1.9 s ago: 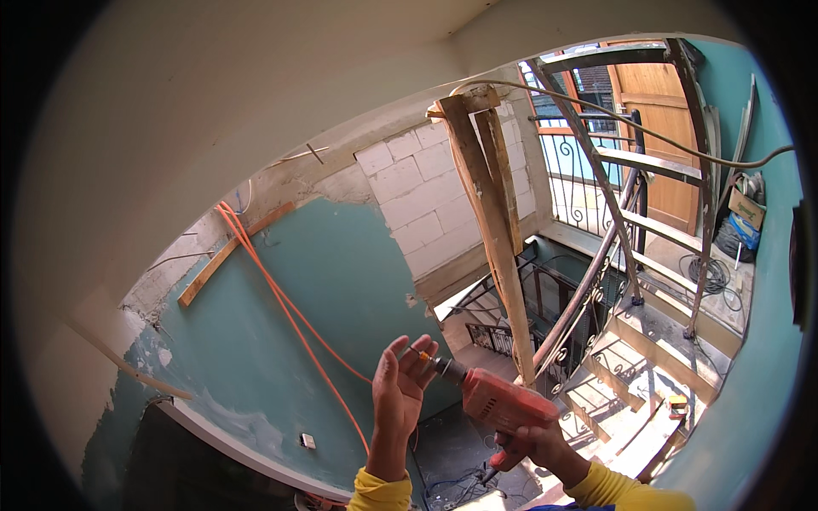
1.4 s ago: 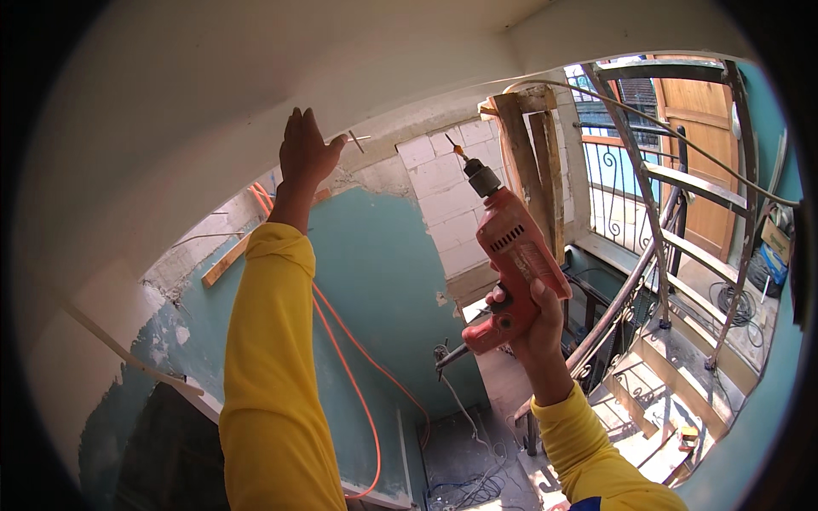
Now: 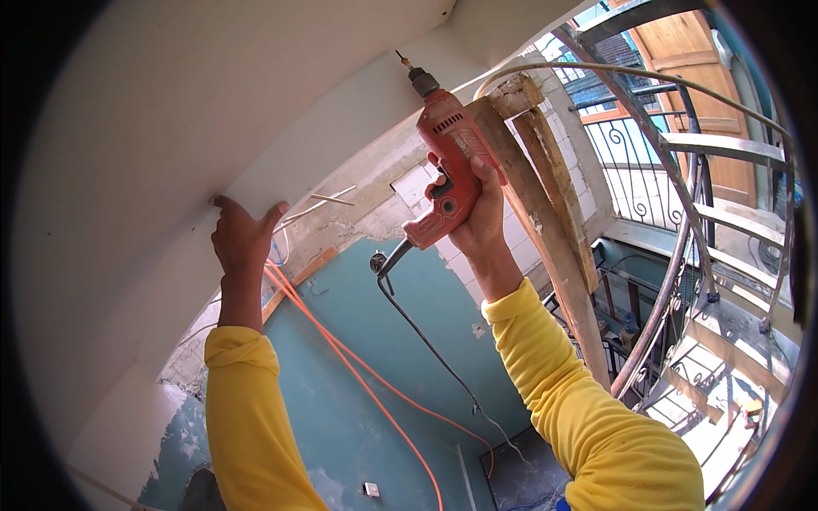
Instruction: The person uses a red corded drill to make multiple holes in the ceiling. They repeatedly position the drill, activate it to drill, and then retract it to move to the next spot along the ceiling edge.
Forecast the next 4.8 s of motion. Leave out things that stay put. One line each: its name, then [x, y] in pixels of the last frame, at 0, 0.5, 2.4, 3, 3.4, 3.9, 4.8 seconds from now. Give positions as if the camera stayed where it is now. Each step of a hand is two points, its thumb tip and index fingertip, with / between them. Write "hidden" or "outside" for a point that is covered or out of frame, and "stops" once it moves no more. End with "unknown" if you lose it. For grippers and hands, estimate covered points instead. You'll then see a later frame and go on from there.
red corded drill: [455, 149] [431, 164] [331, 240] [324, 236] [320, 235] [314, 234] [309, 234]
small black screw: [397, 54] [365, 78] [259, 166] [253, 162] stops
left hand: [282, 207]/[217, 200] [289, 198]/[224, 194] [298, 201]/[220, 197] [294, 199]/[216, 195] [291, 200]/[217, 196] [286, 210]/[220, 192] [279, 211]/[219, 190]
right hand: [475, 159]/[450, 147] [458, 176]/[432, 166] [350, 257]/[336, 244] [344, 251]/[328, 238] [338, 253]/[323, 240] [331, 252]/[316, 240] [325, 253]/[315, 239]

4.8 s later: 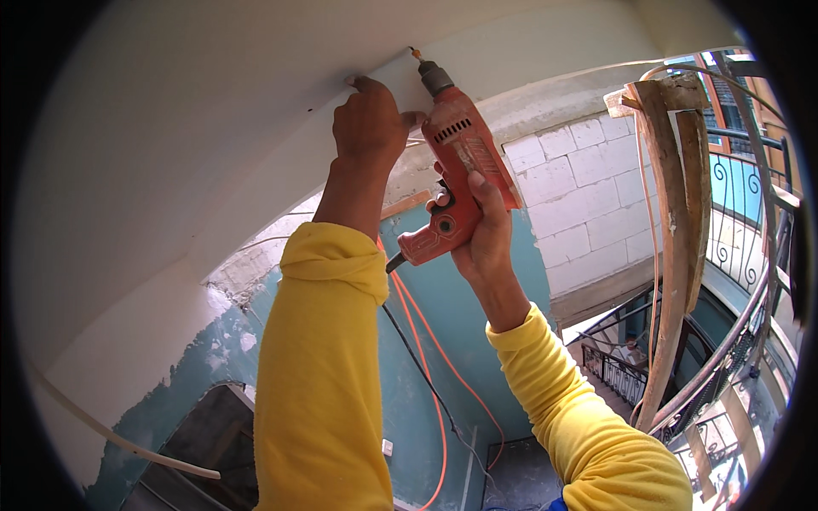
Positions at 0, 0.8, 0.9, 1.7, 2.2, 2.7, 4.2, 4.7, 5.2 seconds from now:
red corded drill: [460, 151] [456, 145] [452, 143] [614, 450] [682, 509] outside outside outside outside
left hand: [418, 121]/[348, 80] [415, 118]/[349, 83] [413, 118]/[347, 82] [432, 145]/[367, 104] outside outside outside outside outside
right hand: [478, 176]/[461, 160] [468, 171]/[463, 155] [466, 170]/[461, 154] [615, 483]/[623, 441] outside/[683, 508] unknown

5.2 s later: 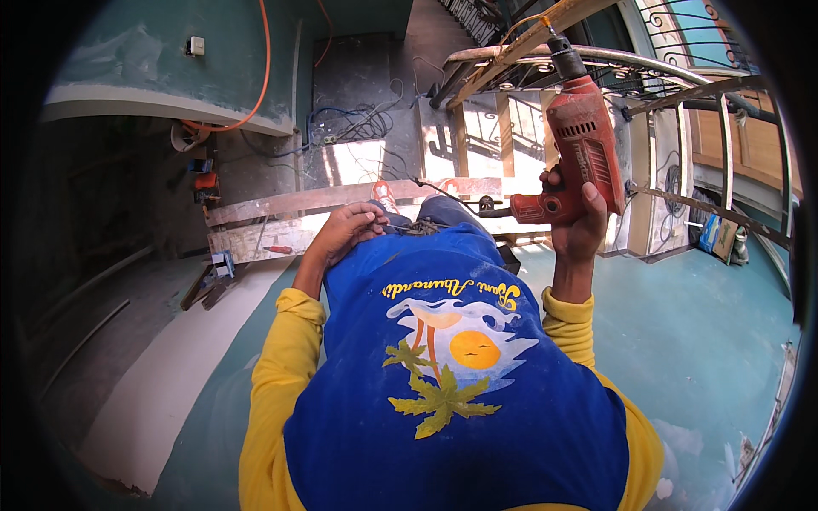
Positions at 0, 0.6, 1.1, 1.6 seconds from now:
red corded drill: [582, 143] [572, 151] [567, 152] [566, 150]
left hand: [372, 216]/[381, 215] [387, 230]/[393, 225] [388, 235]/[388, 230] [385, 212]/[381, 222]
right hand: [589, 186]/[577, 152] [580, 194]/[568, 156] [574, 195]/[564, 159] [572, 192]/[563, 157]

